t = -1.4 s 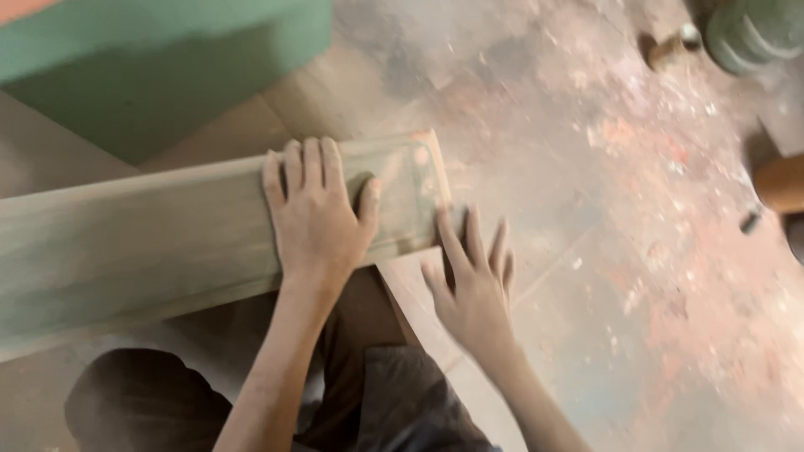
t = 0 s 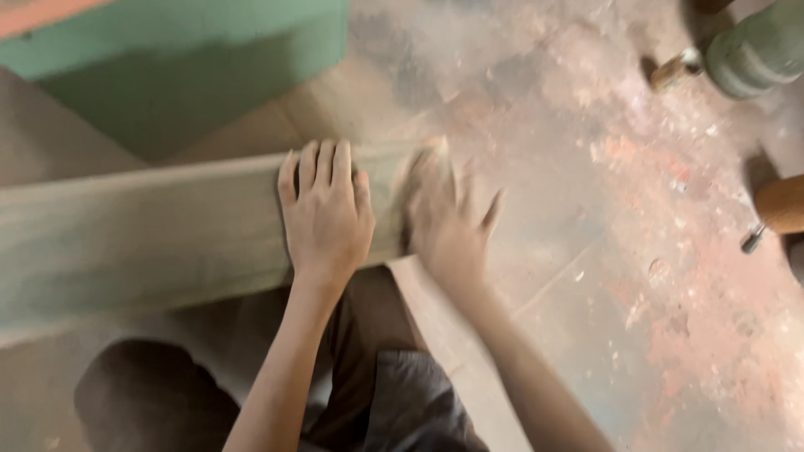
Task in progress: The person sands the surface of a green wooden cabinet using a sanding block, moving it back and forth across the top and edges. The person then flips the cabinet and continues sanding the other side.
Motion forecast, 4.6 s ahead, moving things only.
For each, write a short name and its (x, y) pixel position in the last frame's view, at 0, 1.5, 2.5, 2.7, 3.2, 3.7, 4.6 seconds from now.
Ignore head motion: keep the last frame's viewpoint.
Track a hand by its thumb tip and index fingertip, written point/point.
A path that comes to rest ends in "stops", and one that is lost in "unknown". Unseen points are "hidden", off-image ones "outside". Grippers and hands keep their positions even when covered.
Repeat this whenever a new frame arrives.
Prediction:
green drawer with pale sanded front: (188, 239) (189, 236) (183, 222) (179, 219) (180, 222) (197, 202) (198, 195)
small piece of sandpaper: (421, 176) (399, 153) (369, 198) (408, 204) (338, 220) (272, 190) (440, 118)
left hand: (364, 176)/(343, 143) (364, 157)/(335, 134) (285, 160)/(268, 138) (290, 162)/(266, 138) (292, 164)/(268, 140) (232, 189)/(232, 160) (135, 200)/(97, 161)
right hand: (414, 197)/(431, 154) (381, 181)/(386, 140) (369, 269)/(364, 199) (405, 256)/(404, 197) (356, 284)/(354, 211) (273, 262)/(284, 197) (402, 152)/(434, 108)

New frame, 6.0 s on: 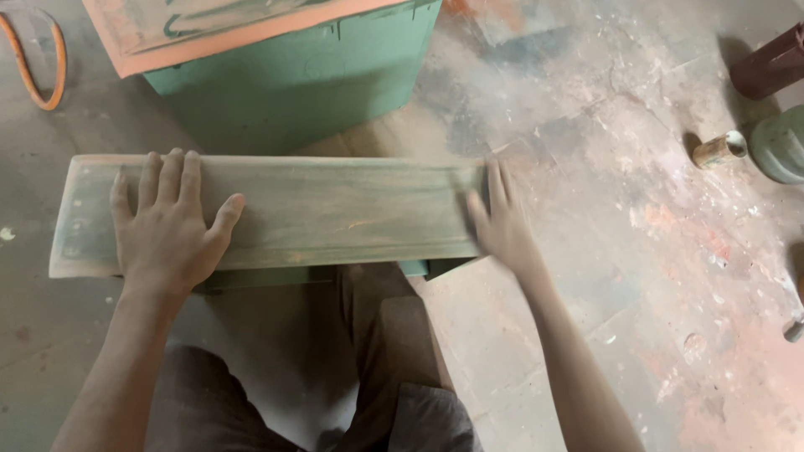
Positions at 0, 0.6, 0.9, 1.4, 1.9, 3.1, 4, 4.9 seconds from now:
green drawer with pale sanded front: (283, 216) (281, 214) (284, 215) (276, 226) (333, 227) (309, 215) (327, 198) (313, 214)
small piece of sandpaper: (490, 173) (480, 180) (475, 184) (466, 190) hidden hidden (46, 184) (466, 142)
left hand: (234, 202)/(188, 154) (217, 190)/(185, 147) (217, 188)/(183, 144) (207, 210)/(178, 165) (101, 224)/(115, 235) outside/(52, 188) (35, 204)/(63, 176) (52, 219)/(89, 234)
right hand: (470, 198)/(493, 161) (325, 213)/(338, 158) (403, 195)/(447, 164) (431, 222)/(458, 181) (230, 216)/(235, 167) (111, 254)/(82, 221) (97, 257)/(38, 201) (458, 150)/(455, 135)

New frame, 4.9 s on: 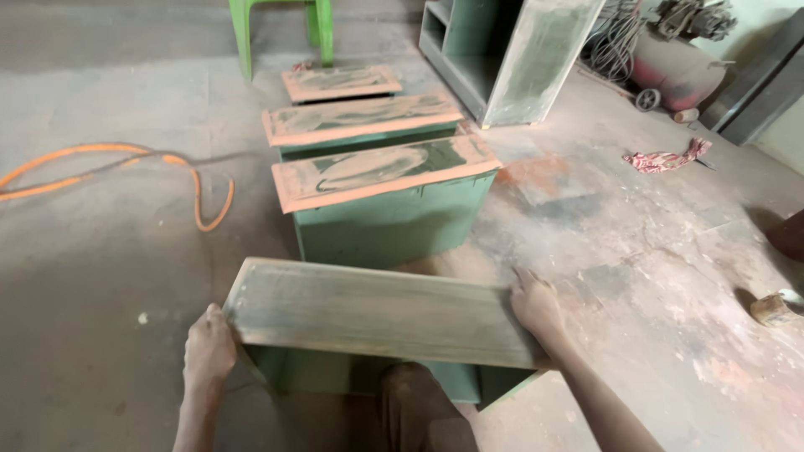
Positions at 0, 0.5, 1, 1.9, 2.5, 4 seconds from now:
green drawer with pale sanded front: (389, 324) (449, 305) (586, 291) (689, 295) (675, 300) (559, 356)
green drawer with orange filler patches: (387, 198) (387, 198) (387, 198) (387, 198) (387, 198) (337, 301)
small piece of sandpaper: (523, 276) (561, 304) hidden hidden hidden hidden
left hand: (211, 305)/(223, 320) (297, 268)/(273, 296) (546, 240)/(504, 208) (642, 307)/(634, 283) (562, 324)/(560, 289) (215, 359)/(222, 378)
right hand: (516, 283)/(513, 270) (577, 305)/(571, 306) (639, 375)/(629, 376) (636, 361)/(627, 381) (650, 349)/(644, 366) (567, 366)/(575, 354)

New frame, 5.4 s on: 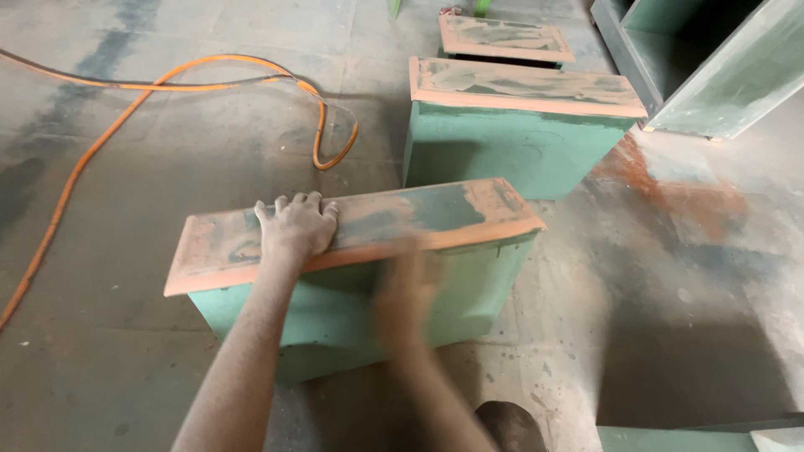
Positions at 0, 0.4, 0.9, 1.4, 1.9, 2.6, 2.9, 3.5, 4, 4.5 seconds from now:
small piece of sandpaper: hidden hidden hidden hidden hidden (346, 248) (359, 249) (384, 251) (346, 257) (350, 241)
left hand: (329, 206)/(314, 203) (326, 201)/(311, 198) (327, 197)/(314, 193) (328, 190)/(319, 186) (323, 190)/(318, 184) (308, 190)/(309, 191) (314, 193)/(309, 193) stops
right hand: (407, 263)/(414, 232) (431, 243)/(443, 222) (428, 236)/(451, 217) (404, 242)/(434, 221) (396, 242)/(416, 218) (337, 280)/(353, 240) (396, 263)/(403, 236) (367, 285)/(397, 246) (330, 296)/(352, 252) (327, 284)/(351, 247)

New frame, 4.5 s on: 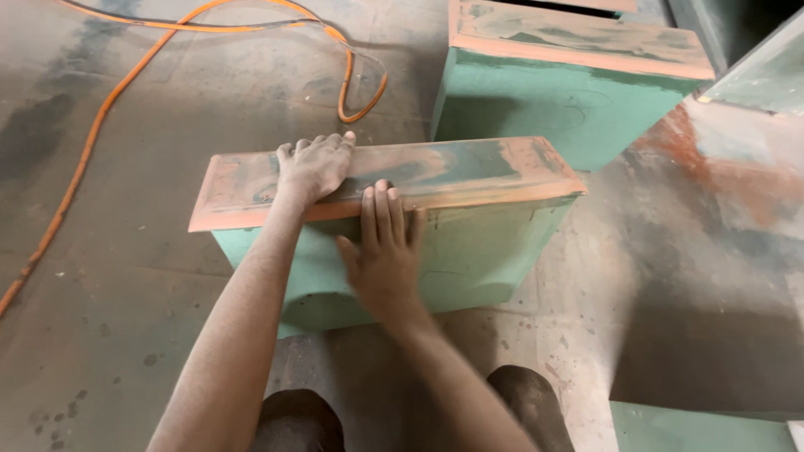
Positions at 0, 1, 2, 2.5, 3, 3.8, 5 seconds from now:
green drawer with orange filler patches: (392, 220) (383, 222) (392, 247) (390, 251) (391, 249) (376, 255) (388, 260)
small piece of sandpaper: (381, 191) (365, 195) (427, 256) (457, 250) (510, 267) (509, 247) hidden
left hand: (346, 137)/(338, 147) (354, 142)/(342, 146) (368, 201)/(345, 178) (368, 208)/(350, 184) (371, 207)/(352, 181) (425, 204)/(401, 174) (437, 214)/(411, 182)
right hand: (356, 235)/(382, 197) (353, 249)/(376, 202) (435, 304)/(452, 256) (461, 305)/(475, 250) (474, 304)/(521, 257) (474, 255)/(529, 243) (496, 253)/(551, 237)

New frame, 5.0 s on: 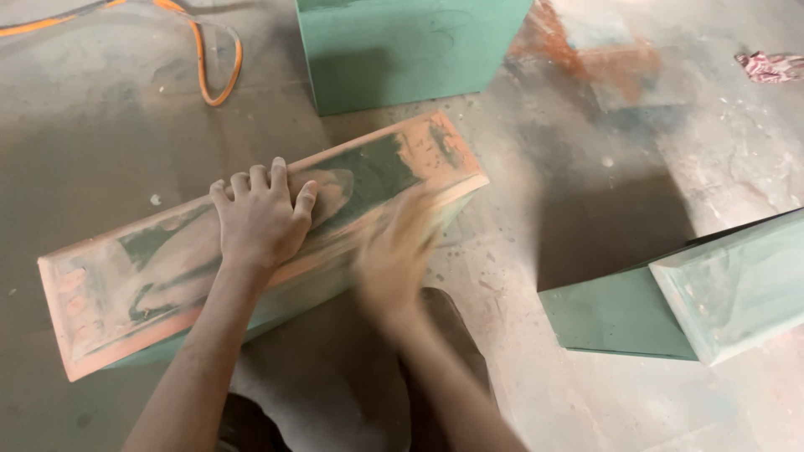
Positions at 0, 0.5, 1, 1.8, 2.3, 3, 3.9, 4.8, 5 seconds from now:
green drawer with orange filler patches: (270, 249) (262, 252) (268, 247) (255, 235) (258, 243) (258, 241) (266, 243) stops
small piece of sandpaper: hidden (447, 186) (466, 166) (434, 175) (430, 186) (460, 169) (442, 178) (363, 206) (447, 162)
left hand: (306, 187)/(272, 159) (306, 189)/(272, 162) (306, 188)/(271, 160) (384, 187)/(357, 143) (383, 191)/(356, 146) (378, 188)/(352, 147) (365, 177)/(353, 143) (355, 162)/(351, 138) (364, 167)/(349, 132)
right hand: (374, 211)/(423, 180) (414, 194)/(465, 174) (418, 196)/(444, 171) (427, 221)/(440, 168) (432, 231)/(432, 178) (444, 220)/(455, 166) (414, 229)/(431, 176) (376, 239)/(372, 200) (418, 215)/(437, 165)

